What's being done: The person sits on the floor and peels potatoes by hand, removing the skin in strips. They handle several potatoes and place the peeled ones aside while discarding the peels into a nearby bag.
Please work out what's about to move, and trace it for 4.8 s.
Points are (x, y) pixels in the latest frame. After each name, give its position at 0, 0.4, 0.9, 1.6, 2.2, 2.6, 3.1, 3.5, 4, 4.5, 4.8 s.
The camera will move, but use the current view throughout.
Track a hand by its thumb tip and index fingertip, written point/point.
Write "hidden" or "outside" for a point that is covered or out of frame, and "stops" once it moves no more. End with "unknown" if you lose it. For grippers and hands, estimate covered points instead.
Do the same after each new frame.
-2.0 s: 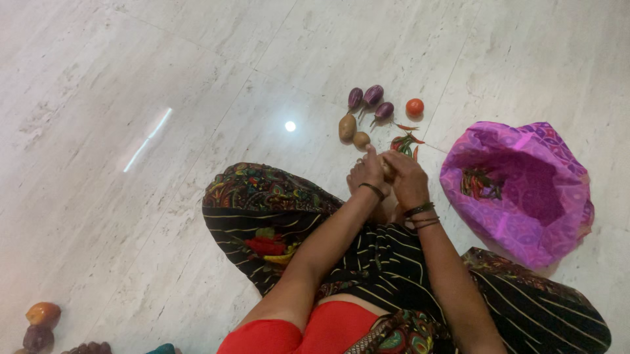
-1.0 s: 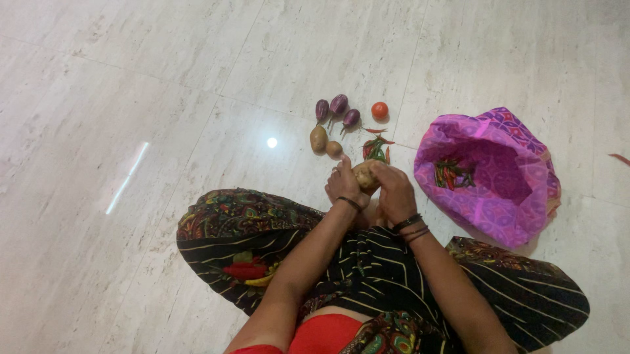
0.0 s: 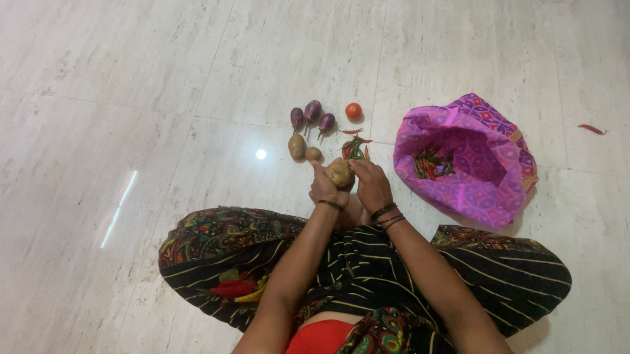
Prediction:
left hand: (308, 164)/(328, 163) (320, 164)/(337, 174) (312, 164)/(335, 166) (330, 166)/(330, 170) (306, 162)/(335, 155) (310, 160)/(329, 163) (308, 156)/(343, 151) (330, 153)/(327, 168) (315, 156)/(332, 153) (337, 158)/(330, 167) (348, 174)/(328, 164)
right hand: (361, 174)/(351, 161) (349, 183)/(342, 171) (340, 190)/(333, 177) (349, 176)/(341, 170) (350, 181)/(333, 171) (355, 174)/(343, 161) (353, 176)/(343, 169) (354, 169)/(345, 159) (346, 180)/(335, 166) (359, 170)/(349, 157) (355, 169)/(347, 160)

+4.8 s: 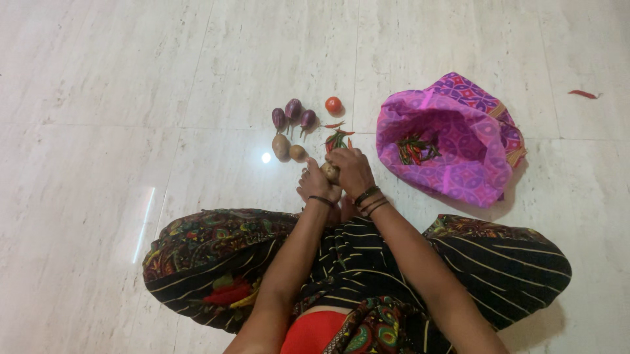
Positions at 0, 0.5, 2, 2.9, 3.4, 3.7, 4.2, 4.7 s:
large brown potato: (330, 172) (324, 172) (347, 162) (349, 166) (349, 171) (337, 164) (337, 163) (356, 165)
left hand: (333, 171)/(313, 163) (300, 159)/(325, 157) (331, 149)/(348, 144) (365, 181)/(329, 158) (346, 177)/(334, 174) (329, 160)/(322, 162) (322, 158)/(325, 166) (333, 153)/(356, 160)
right hand: (338, 165)/(329, 158) (325, 173)/(317, 164) (356, 161)/(342, 152) (362, 159)/(352, 151) (355, 170)/(345, 160) (352, 170)/(341, 158) (352, 172)/(336, 165) (365, 159)/(354, 149)

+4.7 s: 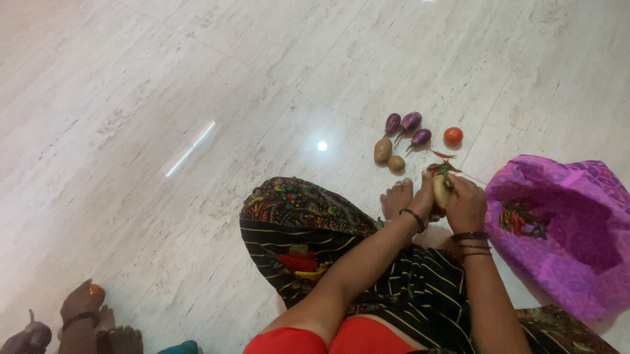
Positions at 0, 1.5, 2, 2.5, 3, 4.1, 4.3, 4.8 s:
large brown potato: (441, 191) (441, 191) (439, 191) (429, 186) (425, 181) (435, 192) (436, 191) (428, 196)
left hand: (424, 169)/(440, 186) (438, 192)/(417, 175) (430, 171)/(439, 196) (421, 182)/(408, 174) (419, 180)/(404, 173) (428, 169)/(417, 176) (430, 171)/(419, 181) (424, 175)/(407, 186)
right hand: (455, 189)/(448, 175) (458, 190)/(451, 176) (449, 188)/(442, 175) (438, 191)/(428, 178) (440, 194)/(432, 181) (451, 189)/(446, 174) (451, 190)/(448, 176) (442, 191)/(435, 178)

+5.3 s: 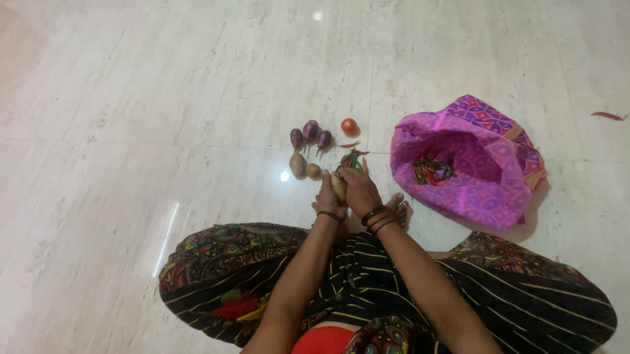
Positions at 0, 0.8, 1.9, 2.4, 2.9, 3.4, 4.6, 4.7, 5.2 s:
large brown potato: (339, 187) (338, 191) (336, 190) (328, 187) (326, 189) (333, 188) stops
left hand: (319, 173)/(326, 185) (337, 182)/(320, 178) (324, 175)/(341, 175) (319, 176)/(315, 188) (317, 179)/(323, 194) (340, 186)/(323, 185) (344, 191)/(316, 183) (335, 177)/(319, 186) (325, 178)/(321, 188)
right hand: (349, 182)/(341, 171) (347, 188)/(341, 179) (341, 189)/(335, 180) (333, 194)/(327, 184) (329, 197)/(325, 187) (335, 188)/(334, 180) (342, 192)/(333, 185) (343, 189)/(336, 182) (335, 190)/(330, 186)

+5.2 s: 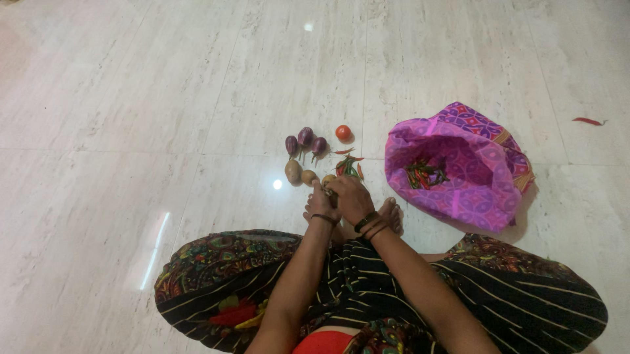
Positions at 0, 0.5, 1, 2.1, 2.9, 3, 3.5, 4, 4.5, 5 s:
left hand: (324, 180)/(320, 191) (321, 176)/(317, 184) (343, 191)/(313, 180) (316, 177)/(331, 175) (322, 181)/(335, 180) (322, 186)/(337, 187) (314, 176)/(322, 186) (320, 180)/(324, 195) (308, 181)/(325, 182) (331, 180)/(316, 185)
right hand: (334, 192)/(329, 187) (333, 197)/(327, 190) (338, 191)/(332, 185) (346, 181)/(340, 173) (338, 190)/(332, 184) (340, 185)/(335, 178) (340, 186)/(333, 181) (335, 196)/(328, 188) (334, 201)/(325, 194) (341, 194)/(332, 188)

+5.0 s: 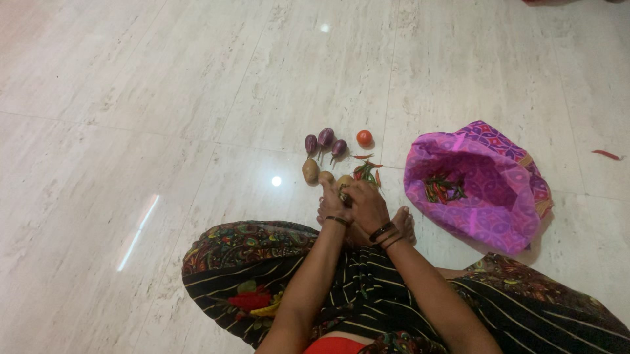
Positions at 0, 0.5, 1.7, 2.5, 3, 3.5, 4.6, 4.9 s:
large brown potato: (345, 188) (345, 187) (356, 190) (370, 195) (364, 200) (355, 190) (352, 193) (351, 198)
left hand: (346, 182)/(330, 186) (323, 178)/(337, 187) (361, 204)/(338, 178) (362, 179)/(374, 178) (355, 185)/(351, 195) (357, 199)/(328, 182) (332, 182)/(334, 190) (340, 186)/(328, 195)
right hand: (355, 197)/(347, 190) (361, 195)/(353, 185) (367, 194)/(357, 184) (375, 189)/(366, 178) (371, 195)/(361, 186) (374, 190)/(364, 181) (369, 193)/(359, 185) (362, 192)/(354, 182)

